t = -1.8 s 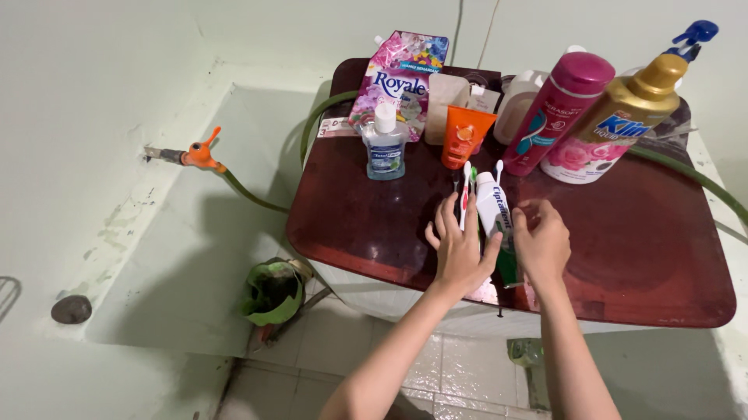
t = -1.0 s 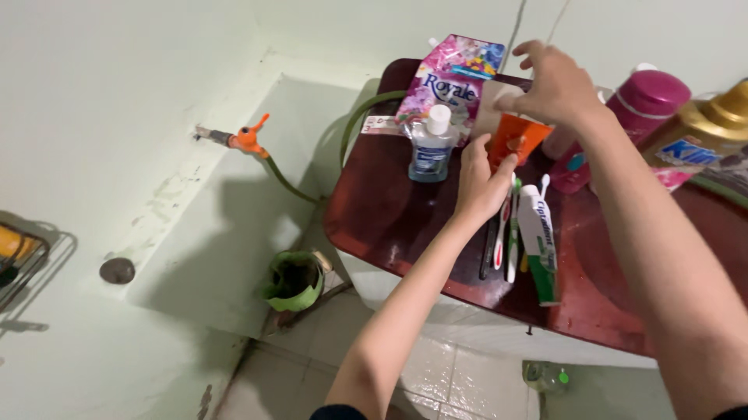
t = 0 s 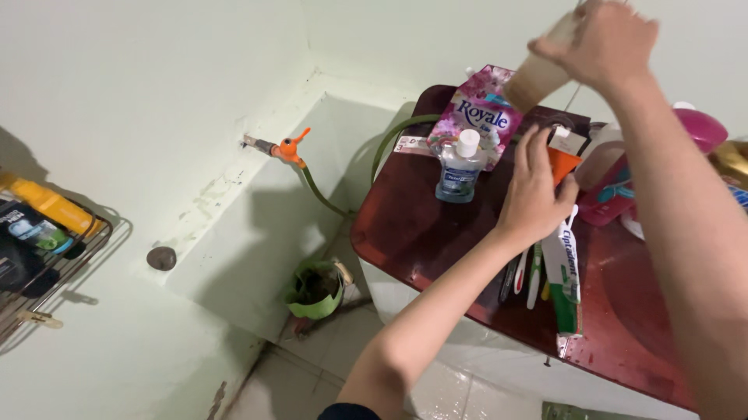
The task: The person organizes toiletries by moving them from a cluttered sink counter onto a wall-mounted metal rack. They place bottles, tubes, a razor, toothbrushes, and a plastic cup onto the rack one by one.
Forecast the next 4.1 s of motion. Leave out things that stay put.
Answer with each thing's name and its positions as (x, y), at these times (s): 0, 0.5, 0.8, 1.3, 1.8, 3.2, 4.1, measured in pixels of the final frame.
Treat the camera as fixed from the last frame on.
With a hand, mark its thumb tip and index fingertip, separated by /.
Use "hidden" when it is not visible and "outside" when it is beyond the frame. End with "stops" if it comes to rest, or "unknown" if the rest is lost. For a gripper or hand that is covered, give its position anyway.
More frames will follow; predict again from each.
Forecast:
translucent white plastic cup: (542, 68) (457, 51) (308, 109) (91, 207) outside outside outside
left hand: (572, 175)/(539, 126) (464, 85)/(407, 32) (317, 133)/(296, 96) (120, 234)/(78, 192) outside outside outside
right hand: (536, 51)/(581, 24) outside (332, 124)/(308, 52) (106, 240)/(58, 160) outside outside outside

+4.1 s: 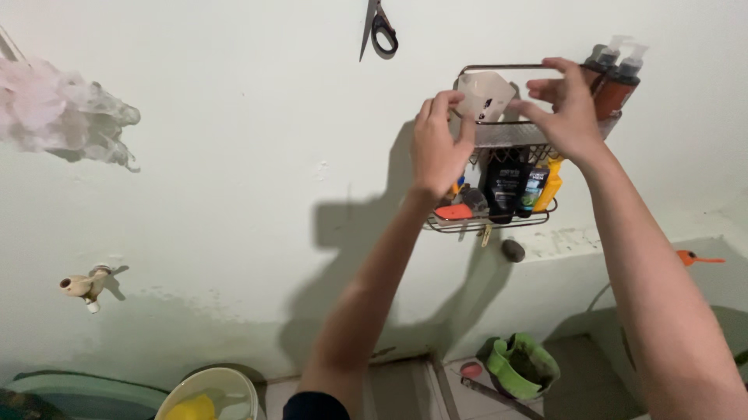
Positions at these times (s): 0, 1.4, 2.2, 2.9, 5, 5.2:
translucent white plastic cup: (484, 100) hidden hidden hidden (542, 112) (542, 112)
white and green Ciptadent toothpaste tube: outside outside outside outside (483, 76) (479, 81)
left hand: (469, 116)/(460, 98) outside outside outside (502, 119)/(474, 70) (504, 119)/(470, 73)
right hand: (513, 105)/(544, 61) outside outside outside (492, 49)/(492, 45) (486, 56)/(482, 53)

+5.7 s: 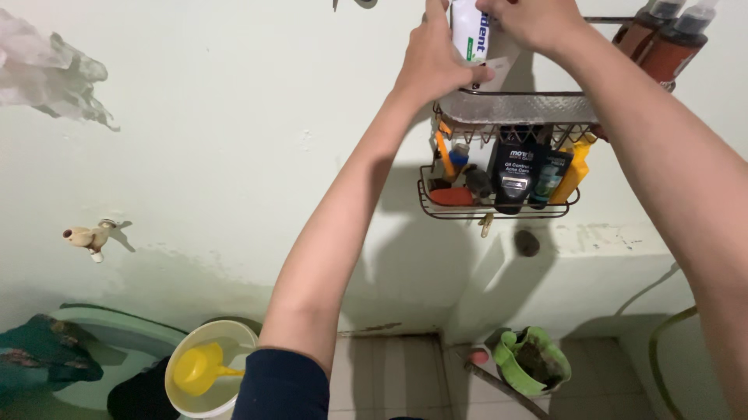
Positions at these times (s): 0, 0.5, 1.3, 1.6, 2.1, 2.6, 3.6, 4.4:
white and green Ciptadent toothpaste tube: (471, 30) (484, 27) (509, 26) stops
left hand: (492, 72)/outside (523, 43)/outside (693, 371)/(692, 372) outside outside outside outside outside
right hand: (486, 5)/(491, 4) outside/(535, 5) outside outside outside outside outside outside

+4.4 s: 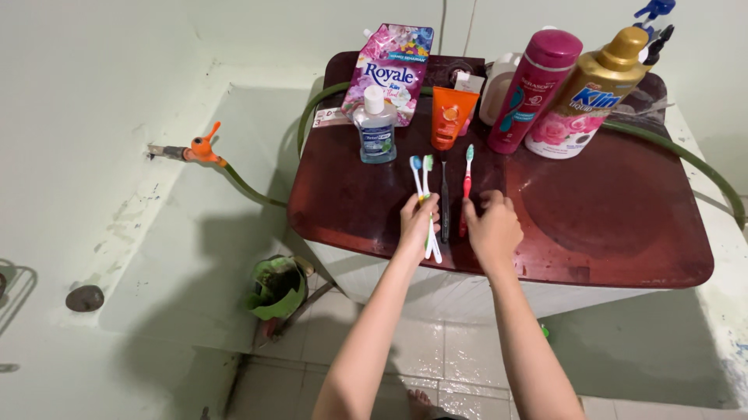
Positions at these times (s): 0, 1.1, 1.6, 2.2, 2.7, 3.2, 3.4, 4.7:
yellow and white toothbrush: (424, 209) (400, 220) (365, 225) (213, 274) outside outside outside outside
green and white toothbrush: (428, 208) (409, 224) (374, 225) (229, 273) outside outside outside outside
red and white toothbrush: (466, 191) (418, 218) (383, 216) (241, 259) outside outside outside outside
black toothbrush: (444, 198) (445, 195) (414, 192) (240, 237) outside outside outside hidden
left hand: (436, 194)/(436, 198) (414, 205)/(418, 203) (376, 209)/(382, 202) (215, 263)/(223, 244) outside outside outside outside
right hand: (467, 202)/(482, 201) (442, 209)/(456, 201) (411, 215)/(415, 214) (245, 258)/(243, 246) outside outside outside outside

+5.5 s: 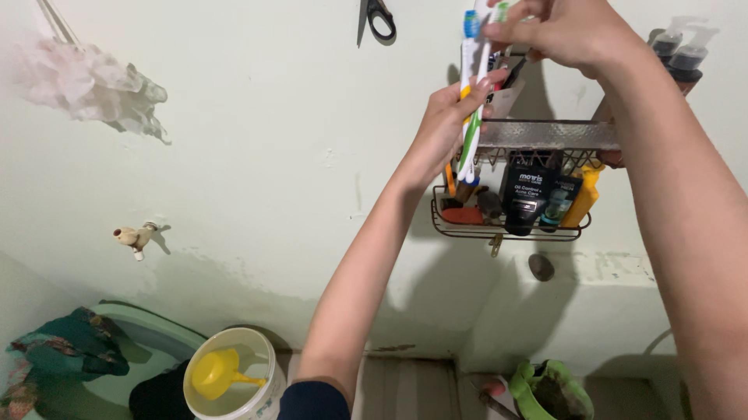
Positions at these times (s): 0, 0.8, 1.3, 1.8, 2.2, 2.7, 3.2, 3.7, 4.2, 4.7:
yellow and white toothbrush: (465, 93) (450, 78) (484, 50) (492, 8) (482, 48) (482, 59) (485, 70) (472, 72) stops
green and white toothbrush: (478, 93) (500, 63) (503, 70) (503, 70) (503, 70) (503, 70) (503, 70) (516, 75) (514, 61) (514, 61)
left hand: (486, 82)/(505, 75) (435, 43)/(443, 52) (490, 15)/(509, 11) outside (485, 35)/(483, 27) (483, 67)/(477, 55) (503, 106)/(457, 60) (486, 110)/(449, 73) (482, 141)/(461, 120) (546, 263)/(554, 266)
right hand: (493, 32)/(500, 29) (509, 28)/(519, 11) outside outside (499, 4)/(505, 3) (488, 23)/(503, 28) (499, 41)/(510, 39) (528, 74)/(546, 46) (562, 95)/(586, 76) (660, 273)/(673, 269)

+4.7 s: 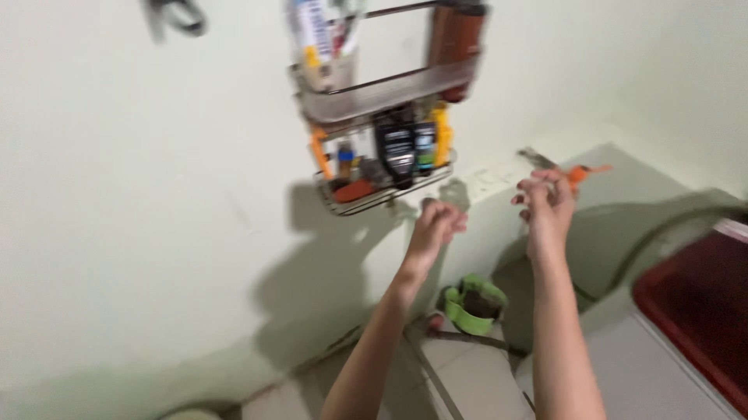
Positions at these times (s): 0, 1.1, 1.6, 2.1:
left hand: (452, 211)/(458, 211) outside outside/(747, 258) outside/(746, 266)
right hand: (531, 183)/(537, 177) outside outside outside

